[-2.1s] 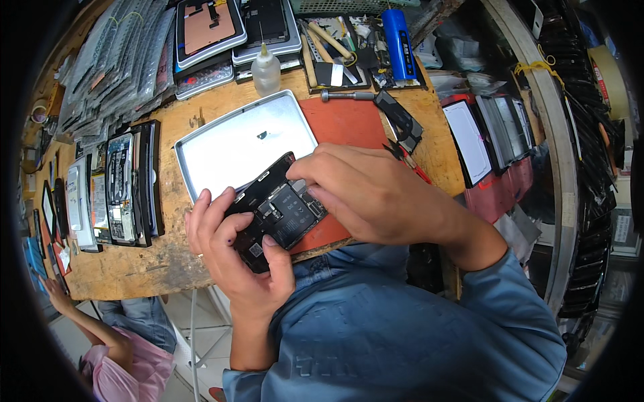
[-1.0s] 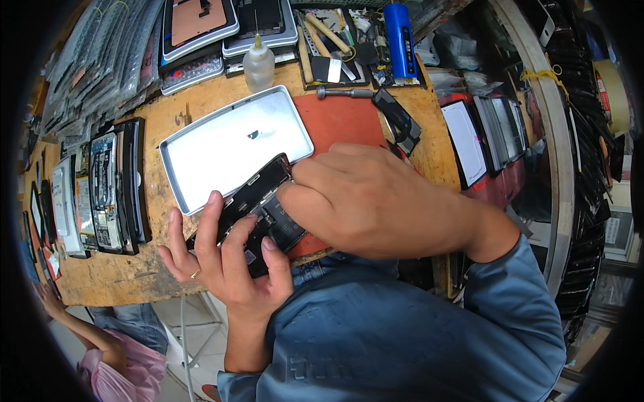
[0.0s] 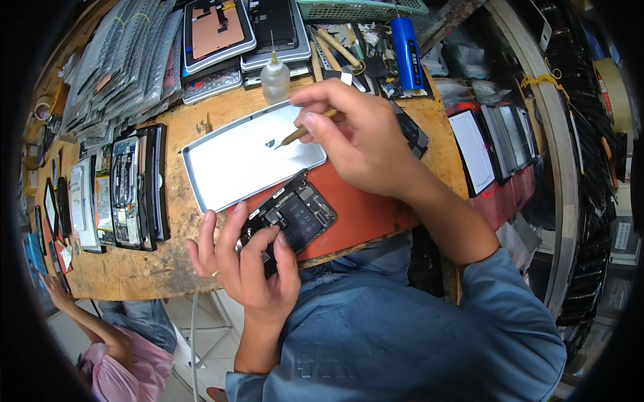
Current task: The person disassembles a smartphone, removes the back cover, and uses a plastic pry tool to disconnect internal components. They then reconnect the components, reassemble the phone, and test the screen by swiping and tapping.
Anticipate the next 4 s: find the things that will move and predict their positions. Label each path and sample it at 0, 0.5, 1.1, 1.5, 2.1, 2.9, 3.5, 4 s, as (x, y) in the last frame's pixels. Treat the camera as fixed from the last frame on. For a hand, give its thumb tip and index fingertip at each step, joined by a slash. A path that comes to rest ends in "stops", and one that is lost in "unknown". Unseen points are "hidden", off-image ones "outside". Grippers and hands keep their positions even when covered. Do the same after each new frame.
brass precision screwdriver: (306, 129) (319, 210) (321, 219) (322, 220) (318, 223) (320, 221) stops
left hand: (275, 239)/(274, 234) (284, 231)/(276, 229) (285, 235)/(282, 233) (287, 237)/(282, 234) (287, 237)/(280, 236) (272, 249)/(259, 228) (296, 237)/(291, 231) (295, 237)/(292, 235)
right hand: (309, 120)/(297, 101) (326, 205)/(305, 182) (325, 216)/(304, 195) (326, 218)/(302, 197) (322, 219)/(300, 202) (335, 216)/(311, 197) stops

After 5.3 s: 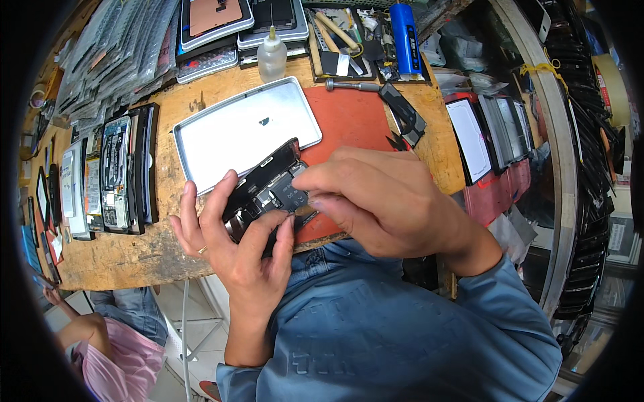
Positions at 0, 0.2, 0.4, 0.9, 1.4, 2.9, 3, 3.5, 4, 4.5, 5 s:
brass precision screwdriver: (311, 206) (311, 206) (311, 201) (310, 202) hidden hidden hidden hidden hidden hidden (345, 181)
left hand: (284, 223)/(281, 221) (286, 222)/(283, 219) (286, 219)/(283, 214) (284, 220)/(281, 216) (284, 220)/(281, 218) (269, 225)/(251, 201) (255, 226)/(231, 198) (241, 232)/(210, 207) (247, 232)/(217, 204) (250, 235)/(217, 208) (250, 237)/(218, 208)

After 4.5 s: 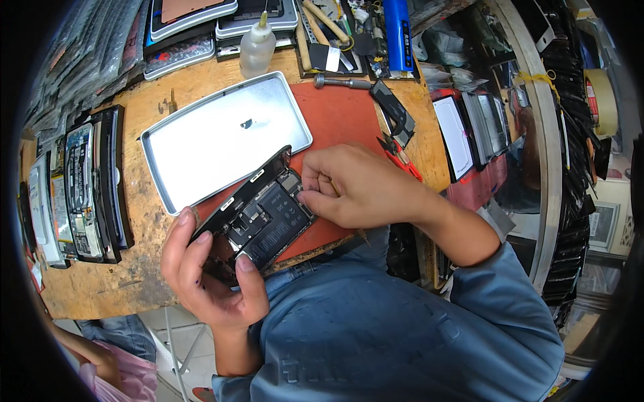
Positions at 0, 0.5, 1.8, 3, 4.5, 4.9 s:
brass precision screwdriver: hidden (335, 189) (329, 187) (322, 103) (290, 206) (287, 208)
left hand: (239, 258)/(201, 233) (239, 259)/(201, 233) (239, 257)/(200, 226) (240, 247)/(234, 242) (250, 235)/(245, 233) (249, 236)/(242, 234)
right hand: (305, 199)/(315, 192) (305, 200)/(317, 196) (305, 199)/(317, 197) (319, 101)/(317, 69) (277, 200)/(279, 174) (275, 205)/(275, 179)

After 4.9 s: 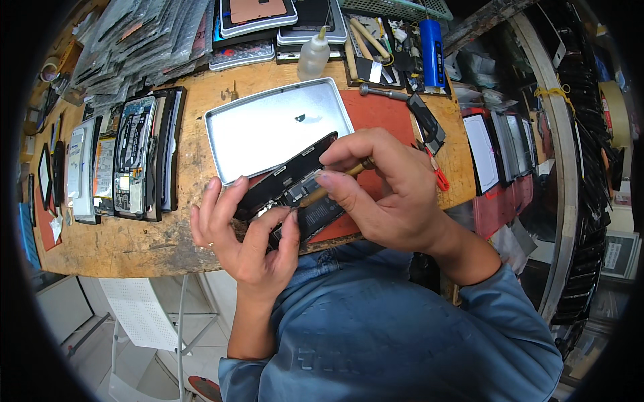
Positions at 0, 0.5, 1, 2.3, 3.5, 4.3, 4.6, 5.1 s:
opened black smartphone: (298, 196) (301, 198) (301, 198) (308, 208) (296, 200) (310, 200) (303, 199) (298, 197)
brass precision screwdriver: (332, 185) (357, 173) (354, 170) hidden hidden (338, 106) (364, 128) (336, 187)
left hand: (289, 217)/(284, 213) (291, 226)/(265, 204) (288, 226)/(265, 208) (288, 247)/(279, 238) (281, 223)/(268, 195) (283, 230)/(271, 211) (281, 221)/(278, 212) (291, 216)/(283, 211)
right hand: (322, 182)/(326, 159) (363, 167)/(359, 151) (358, 164)/(354, 151) (330, 119)/(316, 112) (320, 195)/(323, 188) (341, 95)/(337, 79) (369, 117)/(359, 87) (341, 181)/(329, 151)

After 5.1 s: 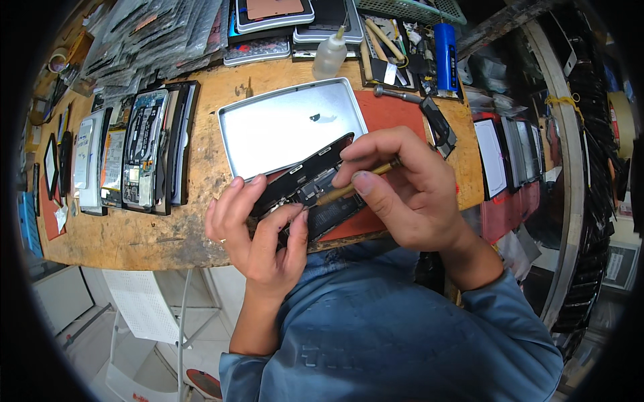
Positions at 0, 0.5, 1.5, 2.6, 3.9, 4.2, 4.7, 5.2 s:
brass precision screwdriver: (350, 187) (348, 187) (347, 189) (371, 169) (359, 176) (350, 179) (341, 180) (367, 182)
left hand: (302, 214)/(295, 209) (302, 215)/(296, 210) (301, 215)/(296, 210) (326, 224)/(322, 202) (326, 232)/(323, 205) (329, 235)/(322, 205) unknown
right hand: (356, 182)/(345, 151) (354, 184)/(343, 153) (351, 184)/(341, 156) (370, 166)/(369, 146) (353, 174)/(345, 152) (348, 177)/(339, 154) (340, 180)/(331, 160) (357, 176)/(358, 150)

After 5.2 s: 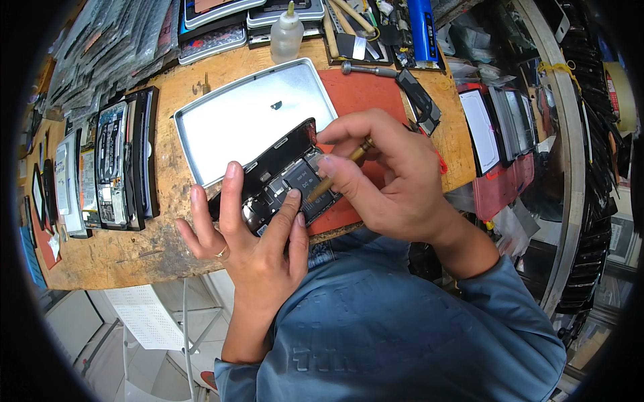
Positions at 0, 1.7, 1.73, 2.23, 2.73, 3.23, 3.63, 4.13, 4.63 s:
opened black smartphone: (282, 186) (280, 190) (280, 190) (272, 181) (273, 186) (269, 187) (268, 186) (291, 190) (291, 192)
brass precision screwdriver: (337, 172) (319, 173) (319, 173) hidden hidden hidden hidden (343, 75) (302, 83)
left hand: (296, 220)/(294, 200) (299, 225)/(296, 203) (300, 225)/(296, 203) (300, 223)/(293, 205) (298, 223)/(294, 212) (296, 222)/(292, 210) (294, 221)/(289, 207) (290, 226)/(289, 209) (275, 225)/(268, 214)
right hand: (326, 166)/(323, 137) (307, 171)/(301, 148) (306, 170)/(300, 148) (297, 218)/(269, 193) (302, 211)/(276, 179) (304, 205)/(305, 188) (304, 207)/(275, 170) (358, 64)/(341, 30) (308, 69)/(295, 50)

